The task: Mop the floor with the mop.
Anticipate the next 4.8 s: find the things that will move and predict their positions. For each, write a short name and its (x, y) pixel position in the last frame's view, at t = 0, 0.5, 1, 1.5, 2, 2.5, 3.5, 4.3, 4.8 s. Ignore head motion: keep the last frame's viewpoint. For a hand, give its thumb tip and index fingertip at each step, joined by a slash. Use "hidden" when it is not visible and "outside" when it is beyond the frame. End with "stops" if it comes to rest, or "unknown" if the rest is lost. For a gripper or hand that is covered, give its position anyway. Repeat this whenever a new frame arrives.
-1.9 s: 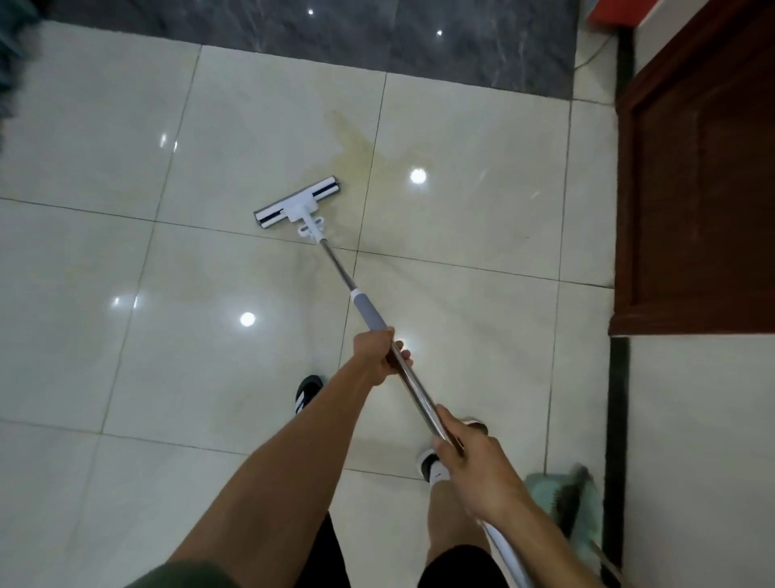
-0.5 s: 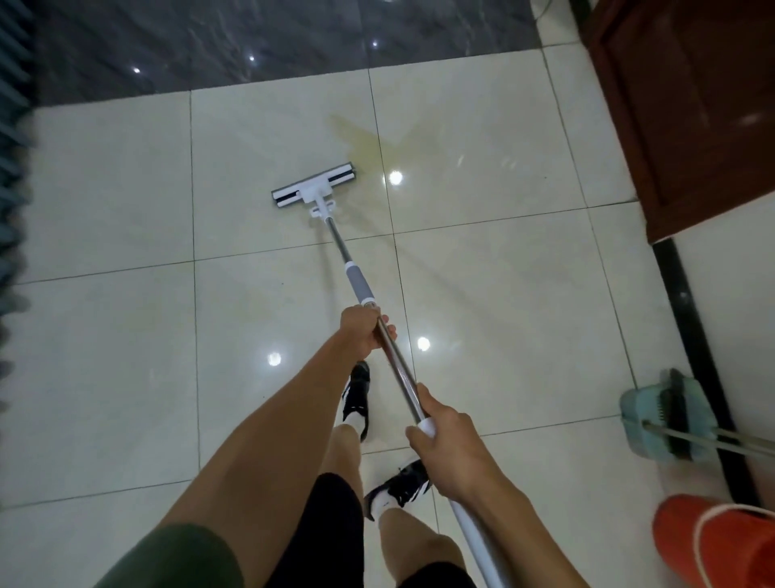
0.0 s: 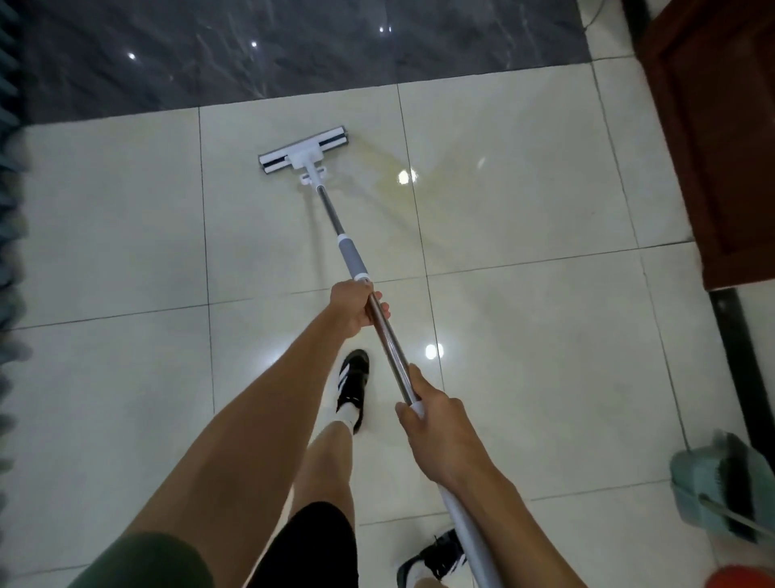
white sponge mop with metal handle: (379, 320) (373, 212) (479, 357) (571, 499) (511, 315) (504, 206) (584, 577) (591, 276) (594, 297)
left hand: (370, 290)/(374, 290) (369, 195)/(370, 199) (469, 322)/(466, 325) (547, 441)/(542, 439) (499, 285)/(493, 290) (496, 185)/(490, 191) (568, 506)/(570, 510) (587, 246)/(581, 247) (590, 270)/(581, 268)
right hand: (401, 398)/(408, 355) (394, 263)/(400, 236) (517, 454)/(516, 414) outside/(621, 582) (542, 392)/(546, 360) (526, 253)/(528, 234) outside (603, 325)/(614, 307) (602, 359)/(615, 336)

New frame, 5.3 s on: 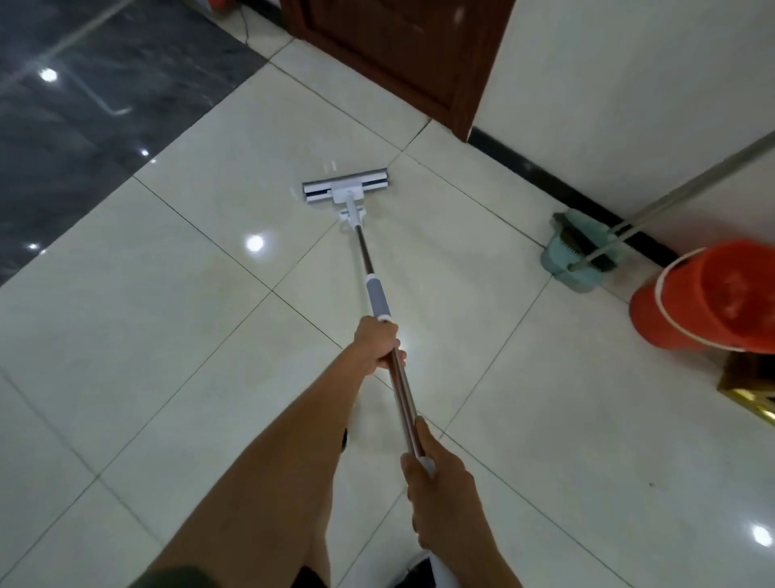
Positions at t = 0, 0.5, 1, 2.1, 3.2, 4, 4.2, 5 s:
white sponge mop with metal handle: (396, 367) (435, 458) (378, 275) (456, 361) (286, 221) (411, 257) (497, 286) (457, 271)
left hand: (396, 330)/(391, 332) (426, 400)/(425, 399) (381, 253)/(380, 255) (432, 331)/(431, 332) (275, 211)/(277, 219) (382, 246)/(381, 254) (460, 276)/(458, 282) (421, 264)/(420, 271)
right hand: (405, 448)/(420, 413) (452, 569)/(461, 517) (372, 297)/(387, 317) (534, 453)/(501, 392) (327, 252)/(306, 217) (481, 284)/(442, 247) (593, 314)/(542, 280) (557, 290)/(502, 257)

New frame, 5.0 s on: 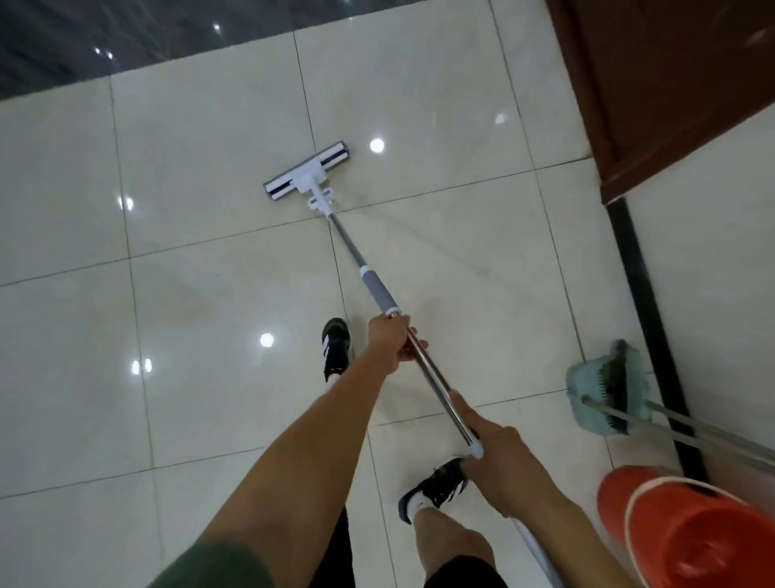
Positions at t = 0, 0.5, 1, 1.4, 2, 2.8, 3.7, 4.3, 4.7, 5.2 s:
white sponge mop with metal handle: (421, 356) (275, 159) (299, 218) (427, 415) (396, 425) (244, 225) (491, 499) (438, 449) (371, 295) (370, 330)
left hand: (410, 319)/(407, 323) (275, 143)/(276, 153) (296, 196)/(298, 205) (408, 371)/(406, 374) (380, 383)/(378, 387) (244, 206)/(247, 215) (473, 439)/(469, 440) (429, 398)/(424, 396) (372, 268)/(372, 271) (373, 298)/(371, 301)
right hand: (470, 455)/(452, 387) (290, 206)/(285, 160) (313, 274)/(309, 223) (486, 513)/(454, 441) (452, 537)/(421, 461) (265, 281)/(255, 233) outside/(530, 559) (467, 554)/(460, 502) (389, 369)/(384, 330) (385, 406)/(380, 367)

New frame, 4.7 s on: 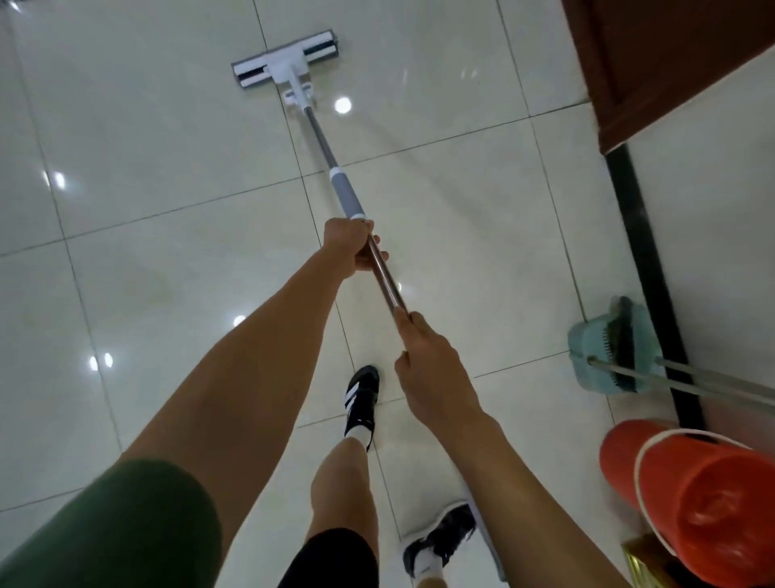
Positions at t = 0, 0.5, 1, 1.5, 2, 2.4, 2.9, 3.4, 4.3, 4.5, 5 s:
white sponge mop with metal handle: (378, 261) (380, 304) (495, 583) outside (424, 390) (407, 329) (394, 474) (332, 559) (387, 213) (369, 249) (315, 526)
left hand: (374, 228)/(373, 233) (378, 265)/(375, 269) (479, 510)/(468, 496) (474, 536)/(465, 523) (418, 341)/(411, 332) (401, 277)/(399, 270) (399, 417)/(398, 398) (353, 491)/(362, 462) (408, 189)/(413, 183) (395, 223)/(398, 210) (346, 479)/(352, 423)
right hand: (411, 350)/(400, 303) (412, 395)/(402, 348) outside outside (436, 483)/(442, 438) (417, 400)/(426, 360) outside/(403, 559) outside (354, 272)/(383, 242) (331, 311)/(360, 284) outside

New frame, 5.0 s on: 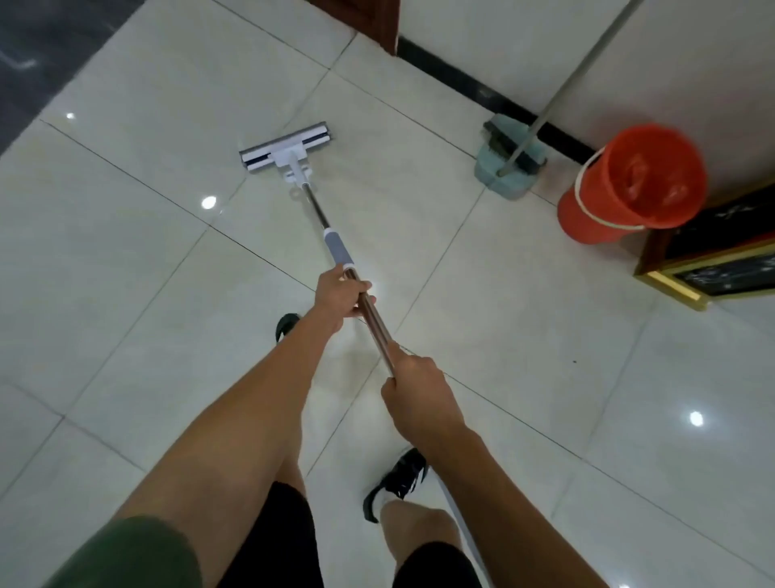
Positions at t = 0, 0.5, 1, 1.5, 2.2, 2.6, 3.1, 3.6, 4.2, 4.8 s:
white sponge mop with metal handle: (371, 314) (389, 336) (317, 204) (333, 207) (434, 323) (350, 283) (134, 238) (193, 263) (450, 269) (563, 209)
left hand: (371, 288)/(351, 266) (382, 312)/(375, 294) (319, 191)/(314, 189) (327, 196)/(320, 194) (407, 312)/(399, 313) (335, 277)/(325, 278) (130, 236)/(127, 238) (182, 261)/(179, 268) (416, 269)/(408, 277) (522, 212)/(516, 213)
right hand: (396, 376)/(387, 341) (425, 406)/(411, 366) (333, 247)/(332, 219) (366, 241)/(354, 214) (510, 344)/(472, 330) (417, 297)/(385, 285) (168, 239)/(144, 232) (237, 260)/(205, 256) (529, 265)/(489, 263) (667, 210)/(619, 203)

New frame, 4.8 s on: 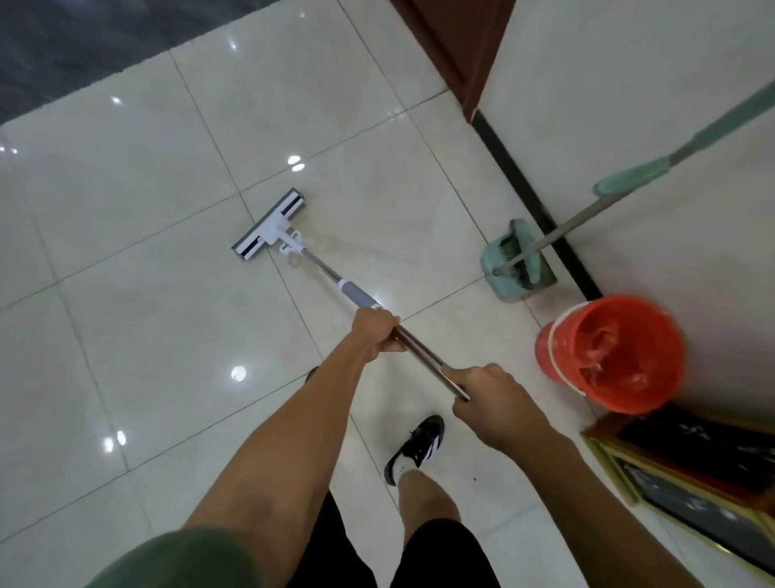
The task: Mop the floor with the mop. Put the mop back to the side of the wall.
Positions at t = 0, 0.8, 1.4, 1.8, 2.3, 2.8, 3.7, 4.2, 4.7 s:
white sponge mop with metal handle: (411, 341) (479, 306) (456, 217) (458, 155) (461, 108) outside outside outside outside
left hand: (397, 323)/(391, 321) (448, 294)/(441, 300) (443, 233)/(447, 227) (436, 189)/(439, 184) (435, 154)/(441, 143) (455, 27)/(448, 24) outside outside outside
right hand: (460, 394)/(438, 364) (594, 363)/(570, 344) (458, 264)/(453, 227) (497, 103)/(537, 105) (518, 25)/(537, 28) outside outside outside outside

